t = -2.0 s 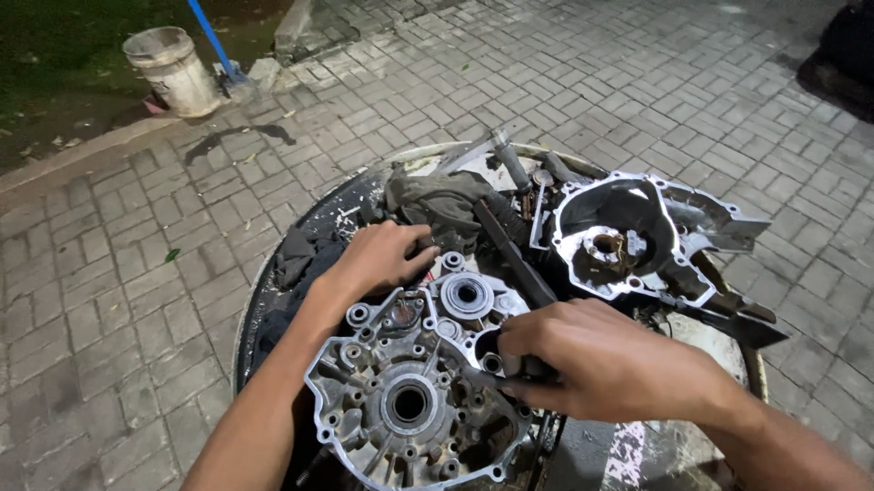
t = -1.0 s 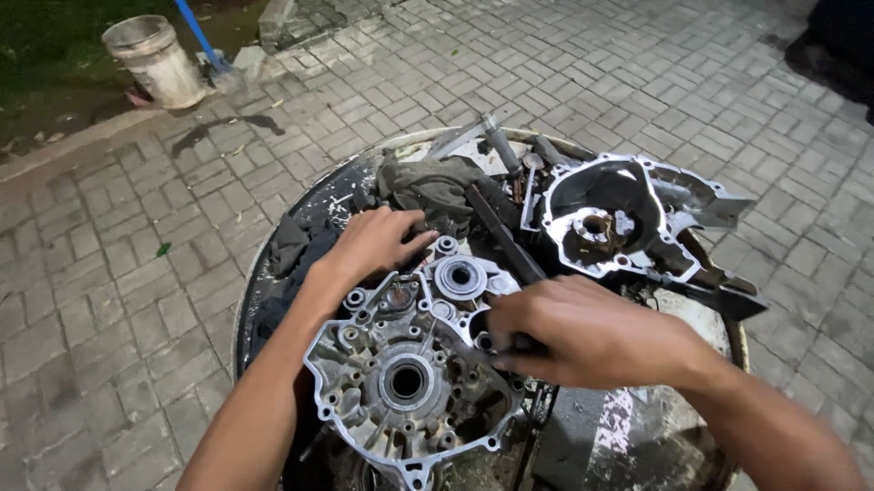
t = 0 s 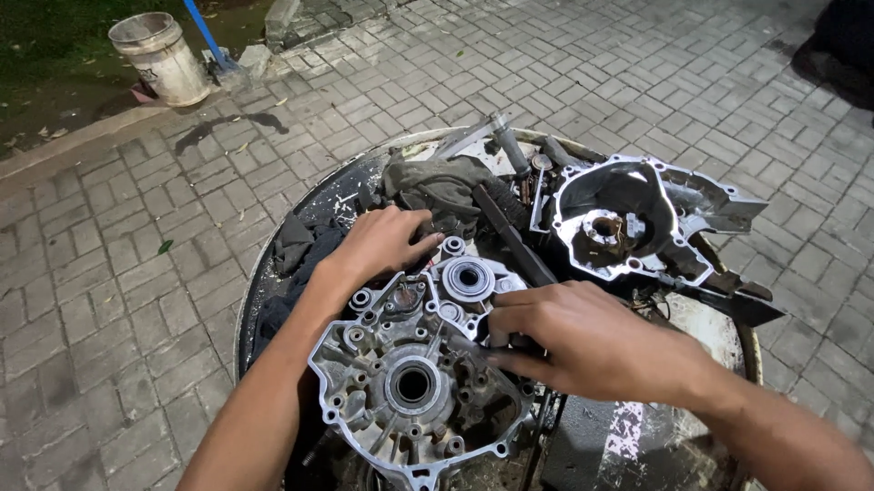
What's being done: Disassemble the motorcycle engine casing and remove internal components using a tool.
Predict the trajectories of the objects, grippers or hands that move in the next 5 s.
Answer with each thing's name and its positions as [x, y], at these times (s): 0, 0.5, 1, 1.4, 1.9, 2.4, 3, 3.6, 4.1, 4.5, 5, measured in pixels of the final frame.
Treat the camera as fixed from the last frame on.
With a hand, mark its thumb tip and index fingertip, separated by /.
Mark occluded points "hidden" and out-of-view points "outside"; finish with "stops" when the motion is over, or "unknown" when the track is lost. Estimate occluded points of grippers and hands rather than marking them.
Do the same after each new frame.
flat dark metal file: [494, 363] [522, 370] [498, 360] [500, 366] [524, 373] [501, 364] [529, 375] [503, 362] [532, 371] [527, 376] [523, 380]
left hand: [441, 239]/[431, 213] [439, 241]/[430, 214] [438, 240]/[426, 228] [438, 239]/[429, 224] [438, 240]/[423, 233] [438, 242]/[428, 227] [438, 242]/[423, 238] [441, 242]/[430, 219] stops
right hand: [487, 372]/[500, 354] [518, 376]/[539, 374] [489, 363]/[502, 357] [496, 370]/[504, 364] [522, 368]/[527, 371] [498, 366]/[507, 359] [522, 369]/[531, 373] [499, 368]/[519, 375] [520, 369]/[531, 362] [517, 380]/[548, 374] [524, 380]/[539, 371]

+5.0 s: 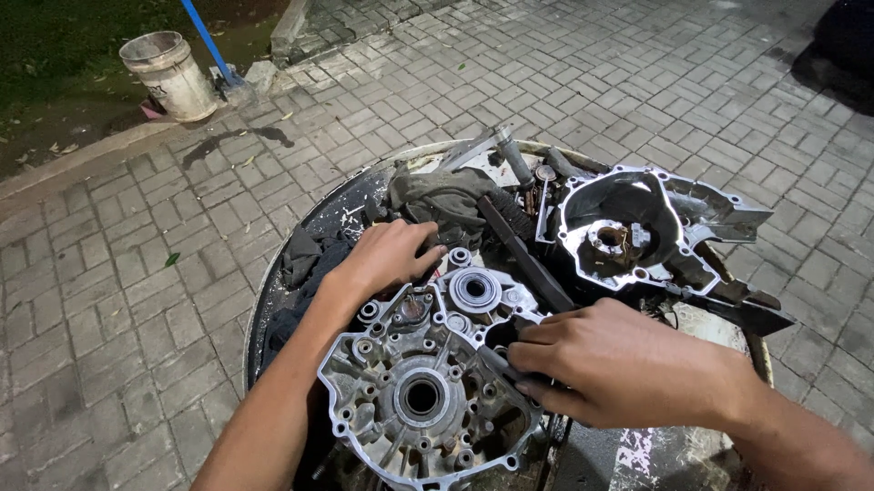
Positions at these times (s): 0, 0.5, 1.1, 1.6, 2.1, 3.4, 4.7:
flat dark metal file: [527, 387] [514, 381] [518, 384] [531, 388] [520, 378] [508, 377] [527, 383]
right hand: [528, 387]/[542, 378] [512, 384]/[521, 379] [533, 389]/[535, 381] [521, 388]/[534, 385] [521, 388]/[523, 379] [515, 395]/[526, 384] [515, 386]/[539, 382]

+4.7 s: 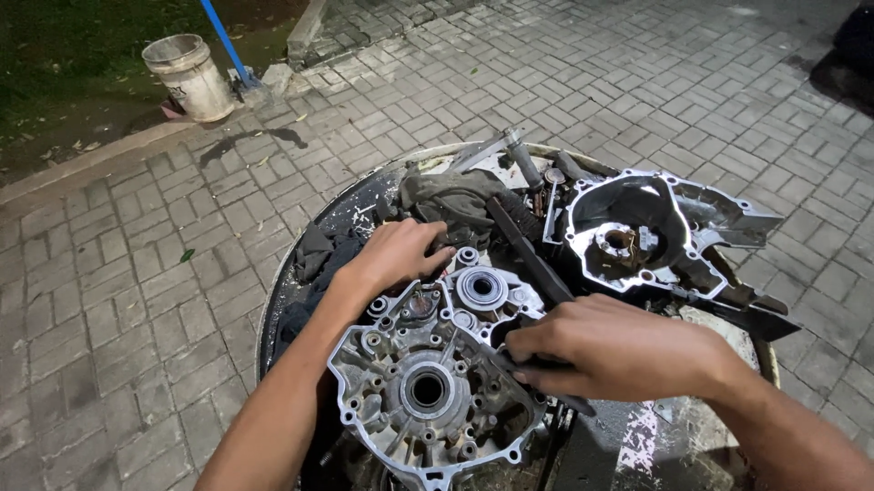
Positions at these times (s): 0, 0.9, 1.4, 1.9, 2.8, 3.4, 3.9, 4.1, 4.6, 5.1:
flat dark metal file: [537, 381] [516, 368] [525, 375] [513, 368] [533, 376] [518, 367] [532, 378] [519, 368] [532, 375] [514, 366]
right hand: [525, 383]/[549, 380] [506, 369]/[530, 374] [514, 377]/[538, 373] [499, 368]/[522, 362] [520, 380]/[551, 381] [511, 377]/[534, 381] [521, 386]/[550, 380] [502, 374]/[538, 371] [516, 378]/[550, 369] [501, 372]/[534, 372]

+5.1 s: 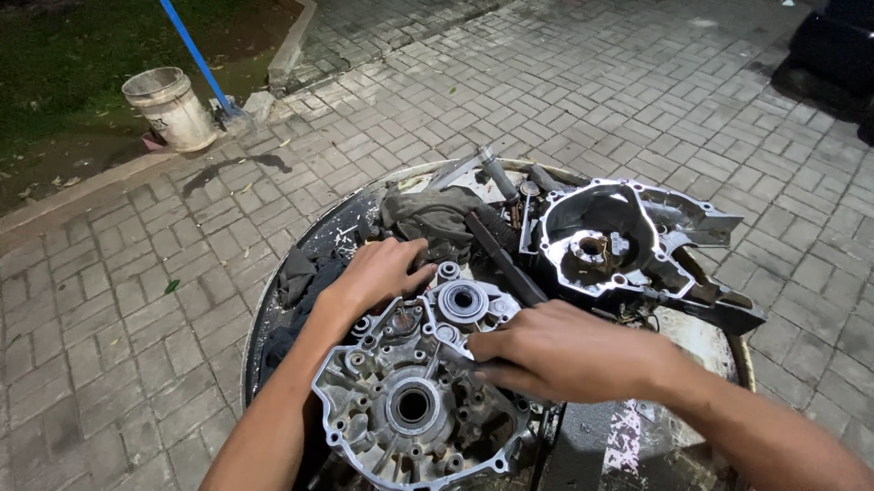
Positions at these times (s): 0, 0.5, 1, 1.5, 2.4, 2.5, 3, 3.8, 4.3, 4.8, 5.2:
flat dark metal file: [489, 375] [506, 382] [484, 375] [500, 380] [488, 375] [502, 383] [488, 376] [491, 372] [501, 385] stops
right hand: [476, 382]/[508, 380] [498, 391]/[517, 396] [471, 381]/[501, 374] [488, 385]/[516, 373] [473, 386]/[498, 386] [493, 390]/[522, 391] [471, 380]/[501, 379] [479, 380]/[498, 384] [488, 389]/[522, 384] [480, 380]/[513, 376] [490, 385]/[524, 380]

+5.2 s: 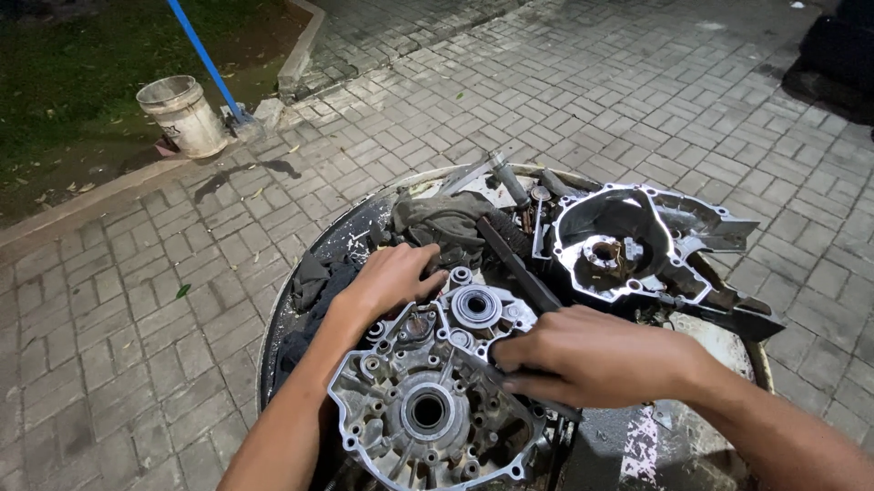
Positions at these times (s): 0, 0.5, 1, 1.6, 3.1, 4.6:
flat dark metal file: [518, 387] [504, 378] [512, 383] [496, 375] [506, 381] [511, 388]
right hand: [505, 390]/[539, 385] [489, 385]/[522, 387] [498, 389]/[531, 386] [480, 379]/[509, 375] [488, 386]/[520, 387] [499, 392]/[531, 384]

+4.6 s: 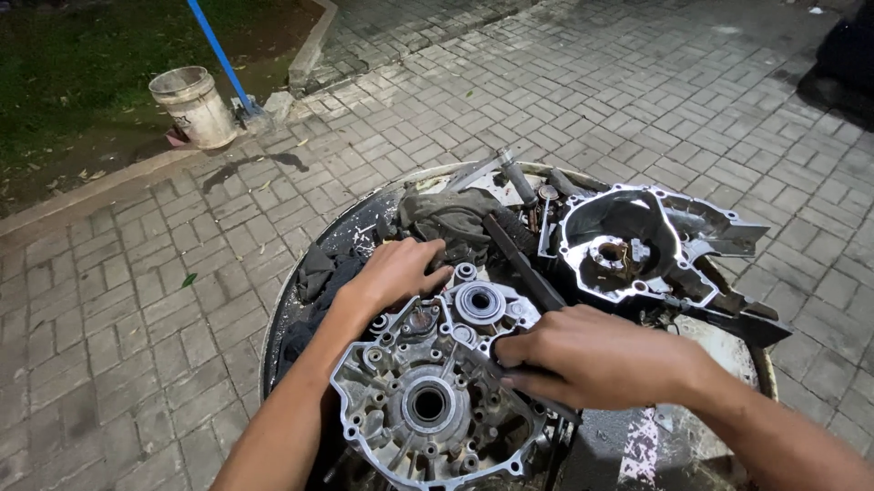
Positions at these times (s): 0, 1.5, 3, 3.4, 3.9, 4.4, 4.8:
flat dark metal file: [518, 385] [513, 372] [517, 383] [536, 391] [536, 391] [514, 383] [527, 391]
right hand: [506, 388]/[538, 381] [492, 379]/[522, 375] [500, 388]/[538, 383] [523, 381]/[534, 392] [525, 380]/[538, 391] [499, 385]/[527, 385] [516, 391]/[546, 388]

